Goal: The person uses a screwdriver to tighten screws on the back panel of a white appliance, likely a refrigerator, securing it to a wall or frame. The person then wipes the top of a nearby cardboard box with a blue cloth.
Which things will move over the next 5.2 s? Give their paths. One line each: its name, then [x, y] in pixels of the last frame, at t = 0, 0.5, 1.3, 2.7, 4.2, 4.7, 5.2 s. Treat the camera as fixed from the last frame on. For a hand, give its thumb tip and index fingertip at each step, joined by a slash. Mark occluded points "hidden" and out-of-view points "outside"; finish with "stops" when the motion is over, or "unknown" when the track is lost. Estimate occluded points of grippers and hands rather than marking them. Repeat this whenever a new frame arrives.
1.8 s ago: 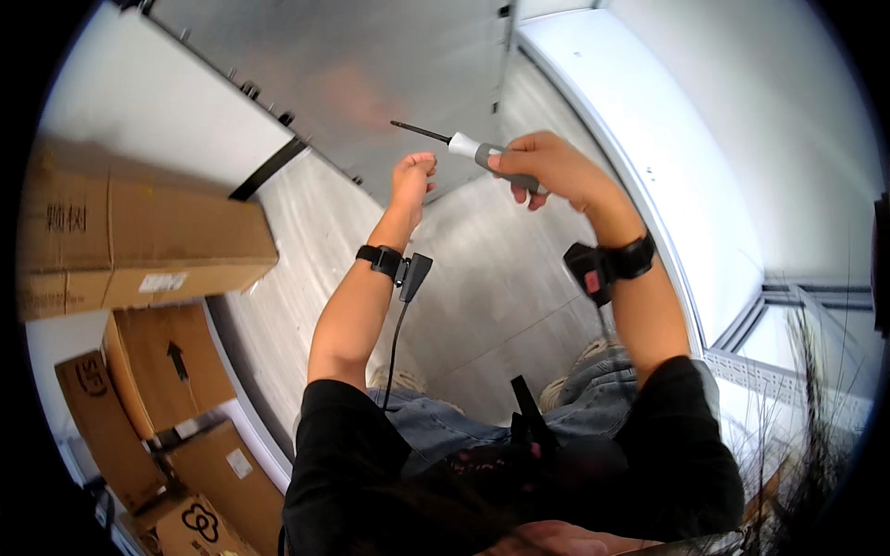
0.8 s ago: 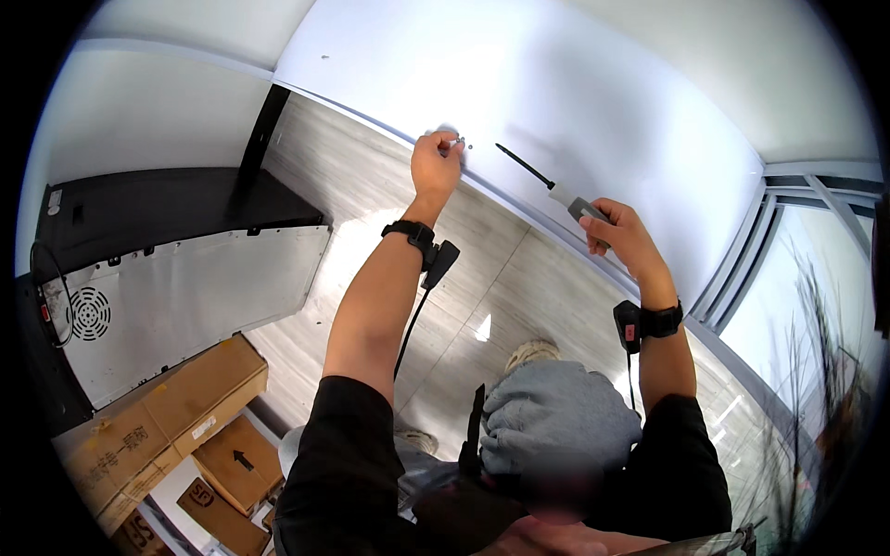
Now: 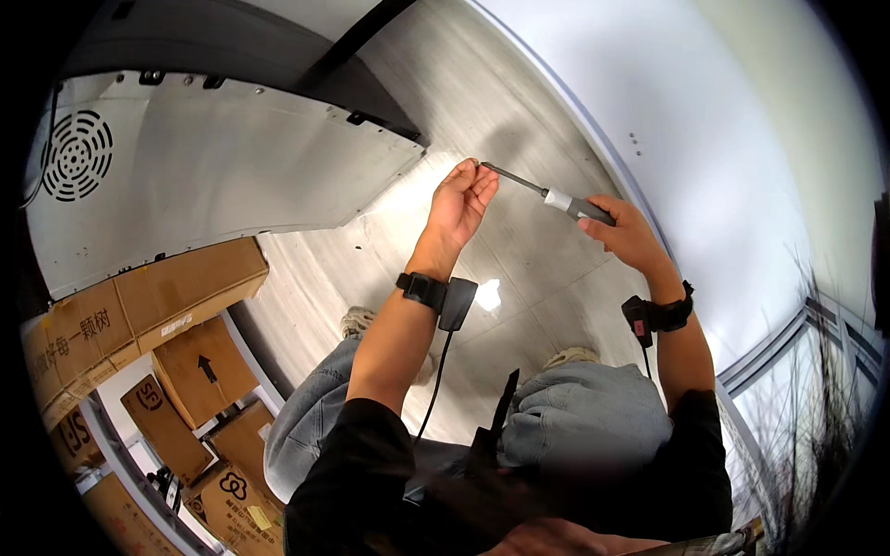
grey and white screwdriver: [555, 199] [495, 197] [433, 187] [415, 171] stops
small metal screw: [478, 163] [433, 179] [404, 140] [388, 119] stops
left hand: [467, 163]/[476, 163] [426, 178]/[432, 177] [398, 137]/[406, 139] [386, 119]/[397, 125] stops
right hand: [583, 223]/[584, 218] [525, 219]/[537, 213] [445, 221]/[463, 205] [426, 203]/[443, 191] [436, 190]/[449, 191] [440, 192]/[448, 197] [442, 191]/[447, 201]

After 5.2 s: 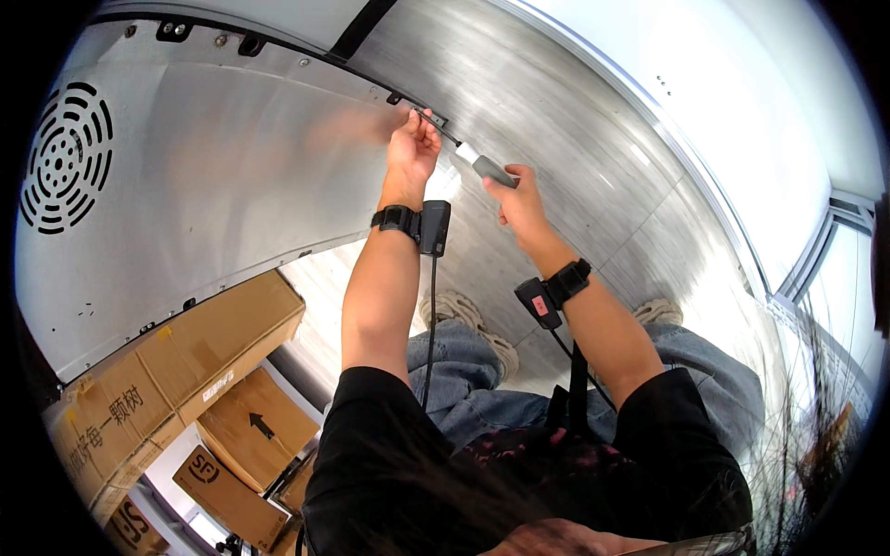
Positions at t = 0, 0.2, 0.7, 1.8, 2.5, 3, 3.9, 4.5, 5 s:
grey and white screwdriver: [466, 152] [464, 151] [465, 150] [459, 157] [460, 153] [458, 153] [474, 141] [689, 186] [685, 219]
left hand: [413, 111]/[421, 112] [412, 112]/[420, 112] [414, 112]/[422, 112] [411, 113]/[419, 113] [410, 114]/[421, 113] [410, 114]/[421, 113] [417, 117]/[428, 116] [648, 101]/[645, 89] [658, 92]/[653, 88]
right hand: [495, 168]/[499, 179] [498, 170]/[497, 181] [493, 172]/[501, 175] [489, 178]/[492, 185] [496, 168]/[494, 180] [487, 171]/[488, 183] [502, 166]/[500, 172] [691, 223]/[686, 208] [687, 255]/[684, 240]

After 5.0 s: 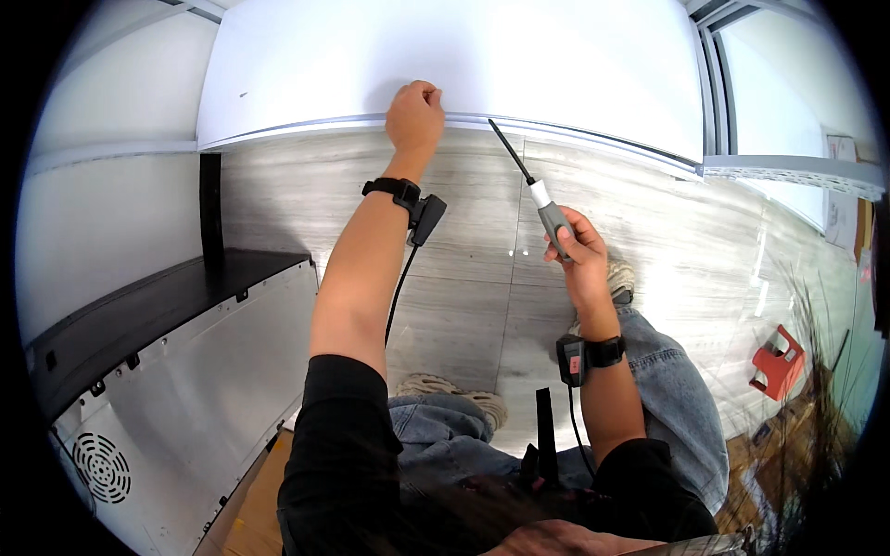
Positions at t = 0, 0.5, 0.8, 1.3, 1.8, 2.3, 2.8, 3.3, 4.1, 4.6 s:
grey and white screwdriver: [538, 192] [458, 199] [384, 230] [356, 252] [363, 268] [352, 282] [353, 275] stops
small metal screw: [428, 93] [395, 162] [327, 217] [310, 257] [326, 274] [318, 265] [314, 261] stops
left hand: [436, 93]/[430, 93] [379, 155]/[388, 157] [321, 217]/[327, 213] [300, 256]/[301, 250] [319, 273]/[321, 268] [314, 265]/[319, 261] stops
right hand: [562, 225]/[554, 210] [489, 224]/[486, 208] [416, 239]/[411, 225] [387, 251]/[381, 240] [388, 264]/[390, 250] [376, 292]/[380, 279] [377, 282]/[374, 269] [374, 282]/[374, 271] [379, 275]/[388, 267] [377, 272]/[387, 267]

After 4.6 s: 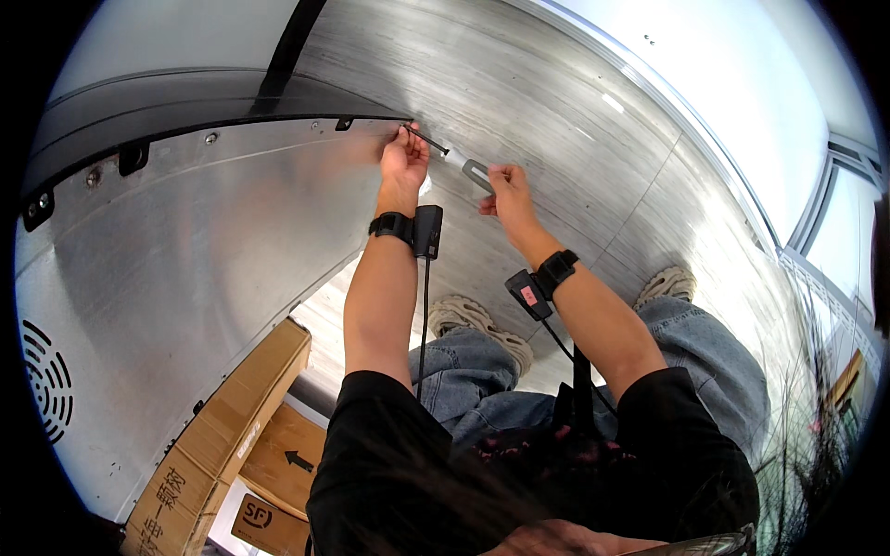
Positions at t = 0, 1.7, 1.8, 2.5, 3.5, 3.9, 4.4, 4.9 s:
grey and white screwdriver: [455, 158] [455, 158] [452, 159] [454, 159] [450, 157] [455, 159] [526, 130] [677, 157]
left hand: [399, 127]/[408, 125] [402, 127]/[409, 124] [401, 127]/[409, 124] [401, 126]/[408, 122] [400, 128]/[411, 123] [401, 128]/[408, 124] [442, 111]/[448, 108] [624, 42]/[621, 30]
right hand: [489, 172]/[495, 171] [483, 172]/[489, 179] [484, 172]/[488, 180] [494, 166]/[488, 185] [490, 163]/[481, 196] [496, 168]/[490, 197] [552, 162]/[541, 169] [675, 198]/[666, 183]

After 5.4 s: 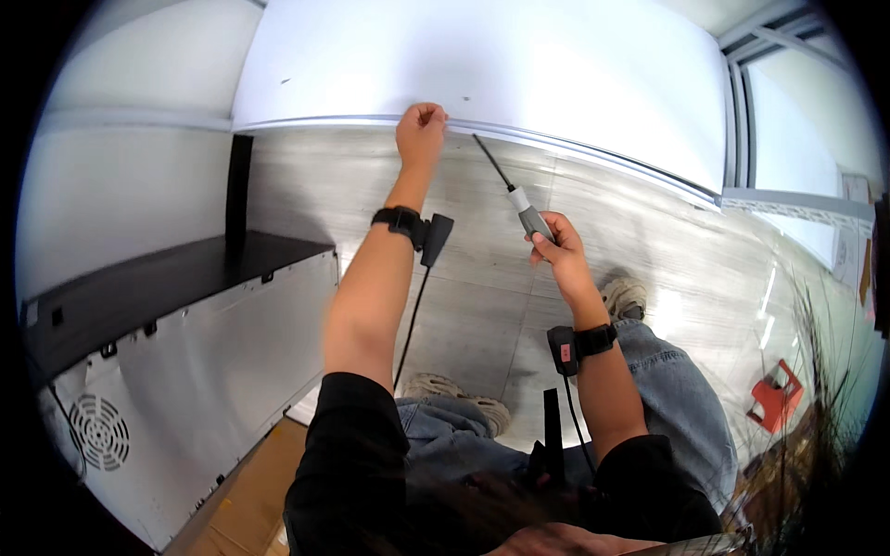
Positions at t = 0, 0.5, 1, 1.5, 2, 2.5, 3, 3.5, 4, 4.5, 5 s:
grey and white screwdriver: [519, 199] [355, 268] [359, 338] [372, 371] [365, 362] [361, 378] [351, 386] stops
small metal screw: [442, 114] [298, 276] [331, 362] [343, 383] [325, 353] [315, 361] stops
left hand: [437, 110]/[438, 112] [299, 284]/[300, 278] [327, 363]/[329, 361] [340, 385]/[343, 381] [323, 356]/[325, 349] [313, 364]/[317, 358] [306, 367]/[311, 359] [306, 366]/[310, 358] [309, 370]/[317, 356] [306, 368]/[308, 352] [306, 368]/[309, 349]
right hand: [535, 232]/[533, 218] [387, 270]/[375, 257] [385, 324]/[368, 319] [392, 364]/[381, 356] [390, 368]/[380, 356] [386, 391]/[377, 376] [377, 400]/[368, 385] [371, 401]/[367, 386] [368, 399]/[365, 388] [362, 402]/[367, 386] [362, 389]/[370, 390]

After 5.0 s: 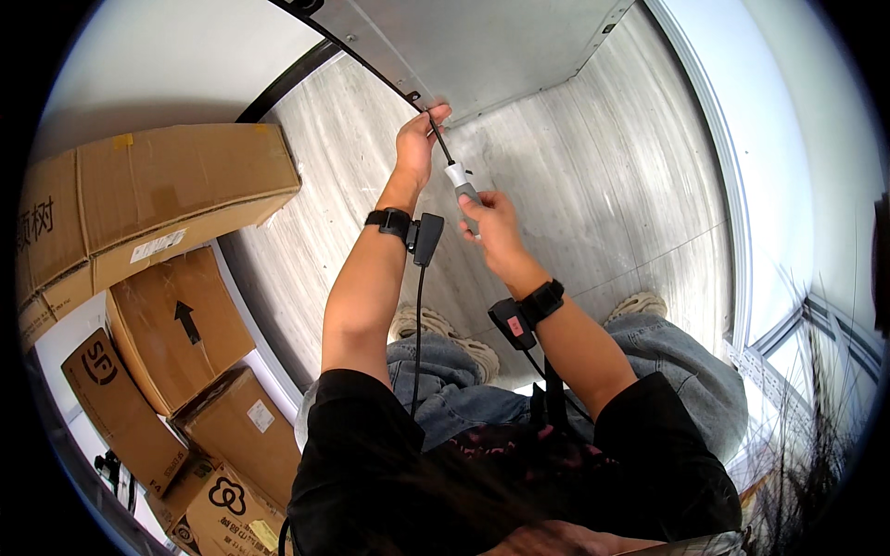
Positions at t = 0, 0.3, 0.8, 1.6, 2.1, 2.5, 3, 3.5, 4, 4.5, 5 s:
grey and white screwdriver: [455, 172] [457, 170] [455, 170] [455, 171] [454, 171] [455, 169] [453, 174] [511, 153] [675, 129] [743, 172] [717, 146]
small metal screw: hidden hidden hidden hidden hidden hidden hidden hidden [742, 155] [742, 155] [719, 141]
left hand: [421, 113]/[444, 105] [422, 113]/[444, 104] [423, 112]/[444, 105] [422, 113]/[444, 105] [423, 113]/[445, 105] [423, 115]/[444, 105] [421, 115]/[443, 104] [450, 129]/[461, 117] [619, 126]/[616, 119] [718, 159]/[718, 145] [691, 138]/[687, 139]
right hand: [476, 188]/[468, 198] [484, 182]/[471, 200] [466, 186]/[462, 201] [475, 184]/[463, 202] [468, 183]/[462, 198] [469, 183]/[463, 195] [473, 188]/[461, 201] [532, 170]/[518, 178] [683, 150]/[669, 150] [743, 187]/[734, 185] [719, 164]/[709, 164]

